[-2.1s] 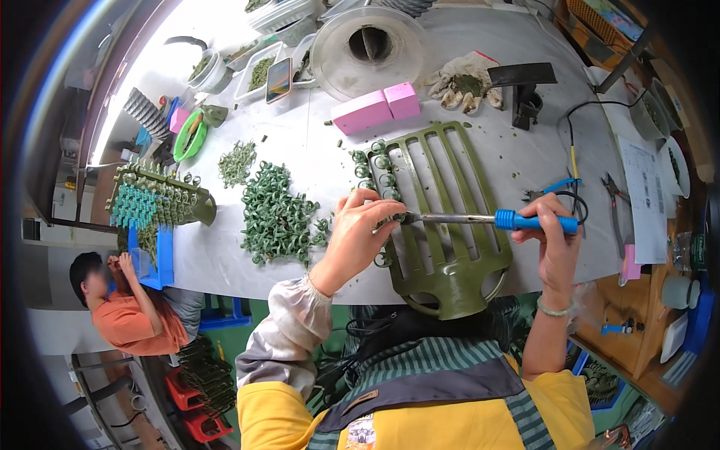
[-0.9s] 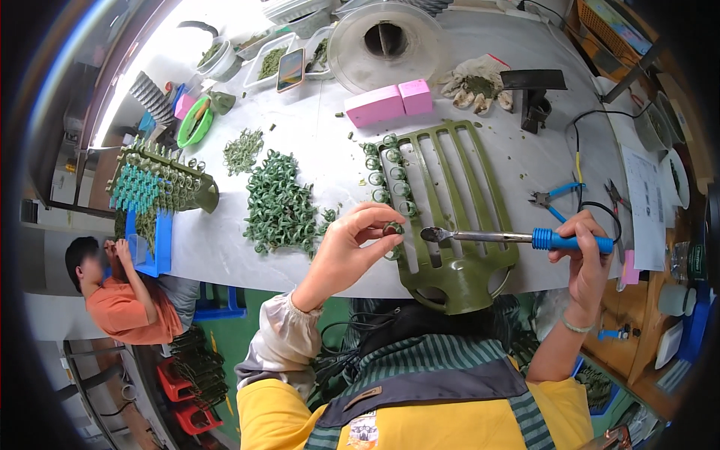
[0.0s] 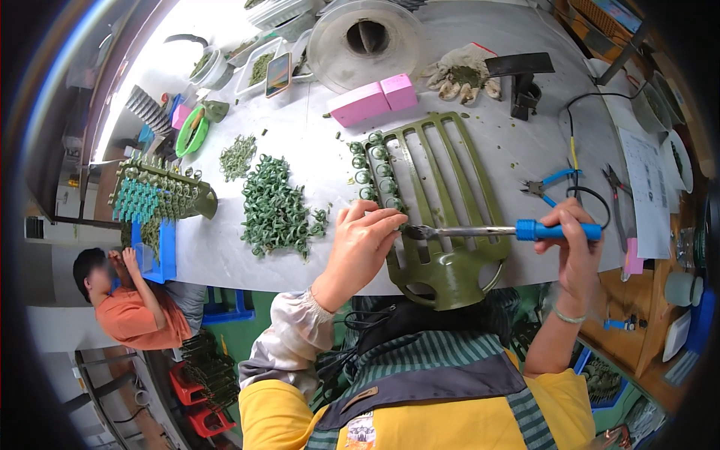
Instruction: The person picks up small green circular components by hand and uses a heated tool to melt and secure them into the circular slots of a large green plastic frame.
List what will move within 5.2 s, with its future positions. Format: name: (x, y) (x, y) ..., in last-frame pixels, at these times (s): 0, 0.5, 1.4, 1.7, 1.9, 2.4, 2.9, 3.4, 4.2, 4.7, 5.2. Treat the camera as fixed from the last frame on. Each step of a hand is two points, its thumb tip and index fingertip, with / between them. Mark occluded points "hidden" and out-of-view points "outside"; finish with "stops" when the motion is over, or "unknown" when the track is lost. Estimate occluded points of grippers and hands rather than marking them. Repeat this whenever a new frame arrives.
blue-handled soldering iron: (506, 231) (520, 238) (510, 242) (510, 244) (530, 245) (540, 217) (505, 161) (481, 145) (516, 167) (516, 171) (499, 166)
small green plastic ring: hidden (321, 217) (411, 246) (411, 248) (411, 250) (404, 246) stops
small green plastic ring: hidden hidden hidden hidden hidden (310, 204) (382, 143) (397, 136) stops
small green plastic ring: hidden hidden hidden hidden hidden hidden hidden hidden (269, 155) (285, 151) (397, 148)
left hand: (394, 236)/(404, 217) (317, 215)/(312, 209) (406, 255)/(409, 239) (406, 256)/(409, 240) (406, 255)/(409, 237) (318, 212)/(311, 217) (383, 153)/(385, 136) (397, 143)/(403, 129) (275, 157)/(276, 154) (288, 155)/(293, 144) (401, 159)/(404, 142)
right hand: (565, 213)/(550, 223) (583, 220)/(569, 232) (568, 221)/(553, 231) (568, 221)/(553, 232) (589, 225)/(575, 237) (603, 205)/(588, 217) (562, 156)/(546, 164) (531, 139)/(517, 146) (581, 159)/(562, 169) (581, 164)/(563, 175) (555, 159)/(540, 169)

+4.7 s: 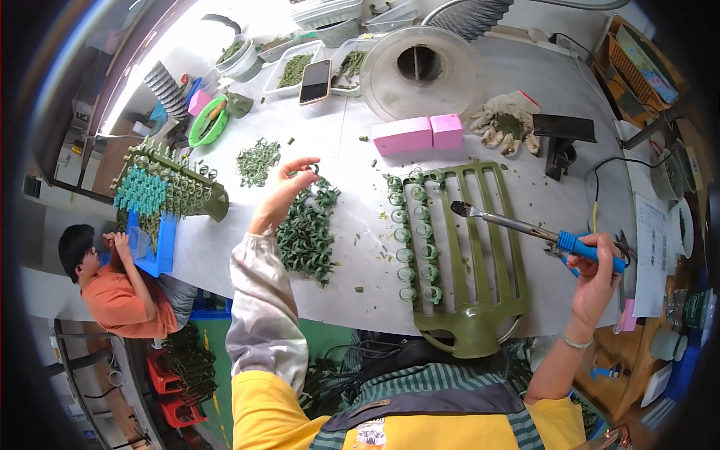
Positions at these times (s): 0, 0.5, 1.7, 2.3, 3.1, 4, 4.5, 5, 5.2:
blue-handled soldering iron: (548, 235) (532, 227) (547, 248) (529, 240) (545, 261) (532, 254) (547, 274) stops
small green plastic ring: (314, 169) (438, 192) stops
small green plastic ring: hidden hidden (366, 176) (450, 214) stops
small green plastic ring: hidden hidden hidden hidden (330, 194) (450, 232) stops
left hand: (315, 174)/(321, 162) (438, 202)/(445, 185) (366, 186)/(369, 171) (441, 220)/(450, 204) (330, 197)/(325, 189) (442, 238)/(452, 222) (344, 192)/(341, 184) (341, 203)/(340, 207) (343, 213)/(346, 199)
right hand: (606, 240)/(588, 245) (584, 229)/(568, 235) (602, 248)/(585, 257) (578, 240)/(562, 247) (603, 259)/(586, 266) (583, 253)/(568, 259) (603, 268)/(587, 276) stops

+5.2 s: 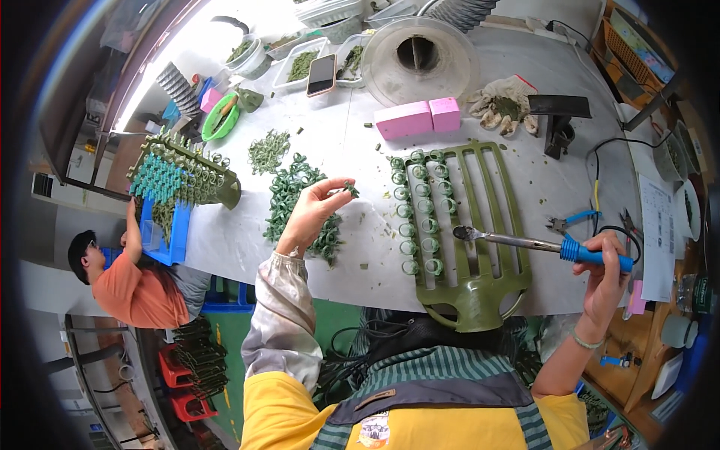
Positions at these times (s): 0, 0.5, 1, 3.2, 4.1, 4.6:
blue-handled soldering iron: (550, 246) (553, 247) (549, 246) (564, 272) (557, 274) (575, 270)
small green plastic ring: (351, 190) (357, 194) (446, 221) stops
left hand: (349, 193)/(352, 181) (348, 189)/(359, 183) (439, 231)/(452, 213) (417, 215)/(416, 202) (451, 275)/(461, 259) (459, 281)/(465, 263)
right hand: (607, 240)/(593, 249) (609, 241)/(594, 250) (605, 242)/(589, 248) (619, 259)/(606, 270) (612, 261)/(597, 269) (628, 262)/(614, 270)

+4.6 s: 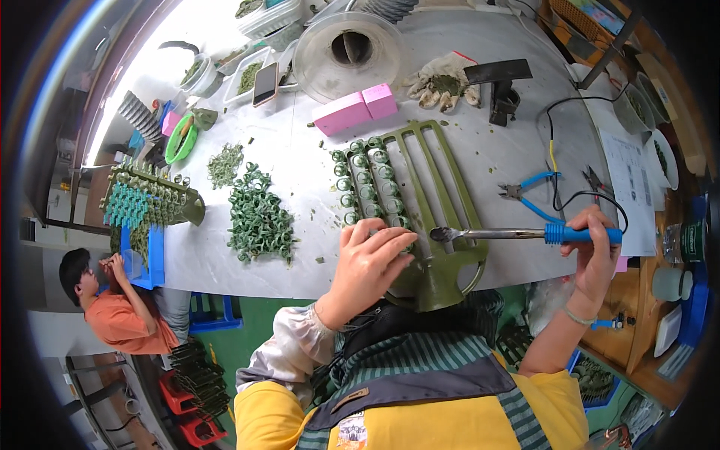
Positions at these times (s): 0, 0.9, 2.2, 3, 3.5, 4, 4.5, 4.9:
blue-handled soldering iron: (533, 234) (534, 199) (479, 157) (499, 172) (502, 171) (481, 165) (504, 185) (506, 186)
small green plastic ring: hidden (284, 206) (394, 136) stops
small green plastic ring: hidden hidden hidden hidden (351, 147) (402, 150) (395, 149) (395, 149)
left hand: (410, 263)/(412, 243) (293, 205)/(285, 205) (396, 143)/(401, 129) (247, 158)/(240, 159) (350, 159)/(355, 142) (398, 161)/(406, 145) (292, 156)/(294, 140) (272, 167)/(276, 157)
right hand: (592, 217)/(578, 227) (601, 194)/(584, 201) (531, 152)/(516, 159) (562, 162)/(545, 173) (561, 165)/(546, 173) (534, 161)/(519, 171) (567, 172)/(549, 185) (571, 176)/(554, 188)

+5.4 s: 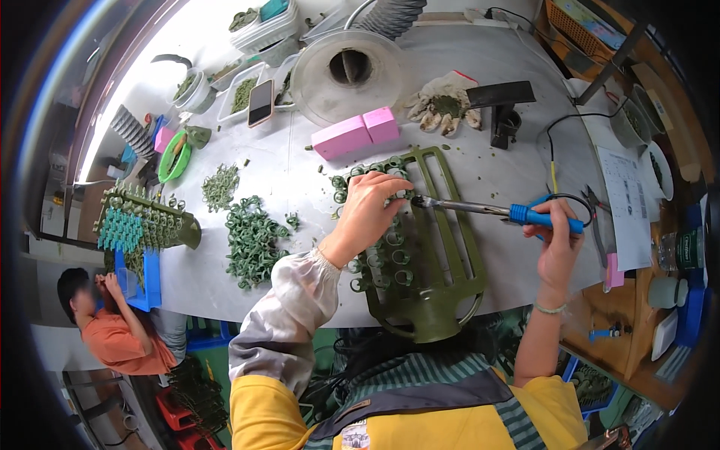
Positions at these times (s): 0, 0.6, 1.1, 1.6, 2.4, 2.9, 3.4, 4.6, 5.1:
blue-handled soldering iron: (502, 210) (517, 225) (517, 231) (521, 235) (513, 232) (504, 230) (523, 246) (528, 254) (529, 258)
small green plastic ring: hidden hidden hidden (298, 226) (405, 212) (407, 214) stops
left hand: (403, 203)/(409, 187) (356, 185)/(360, 168) (299, 216)/(286, 213) (300, 226)/(290, 225) (405, 223)/(414, 206) (406, 223)/(416, 207) (285, 221)/(277, 210) (418, 243)/(426, 225) (273, 231)/(267, 228)
right hand: (557, 204)/(540, 214) (576, 214)/(559, 225) (580, 220)/(562, 231) (584, 224)/(567, 236) (571, 224)/(555, 233) (562, 222)/(545, 231) (582, 234)/(566, 246) (584, 241)/(568, 252) (591, 245)/(574, 254)

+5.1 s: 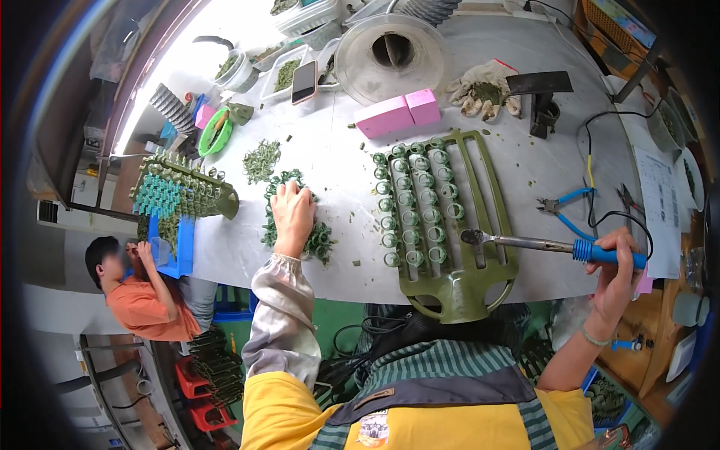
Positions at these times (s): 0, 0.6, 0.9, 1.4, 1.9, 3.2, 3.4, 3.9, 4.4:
blue-handled soldering iron: (562, 247) (564, 249) (551, 245) (572, 261) (572, 263) (582, 260) (582, 250) (574, 209) (539, 169)
small green plastic ring: hidden (445, 230) (463, 233) stops
small green plastic ring: hidden hidden hidden hidden (306, 177) (462, 250) stops
small green plastic ring: hidden hidden hidden hidden hidden hidden hidden (382, 159) (458, 142)
left hand: (311, 205)/(306, 201) (441, 238)/(451, 220) (457, 242)/(468, 226) (388, 188)/(388, 174) (310, 186)/(313, 172) (337, 198)/(331, 193) (314, 201)/(302, 202) (378, 165)/(379, 149) (455, 147)/(462, 134)
right hand: (623, 240)/(606, 249) (623, 243)/(607, 251) (606, 237)/(589, 244) (630, 250)/(616, 261) (634, 254)/(618, 262) (641, 252)/(628, 260) (641, 244)/(627, 251) (629, 211)/(615, 213) (589, 172)/(574, 177)

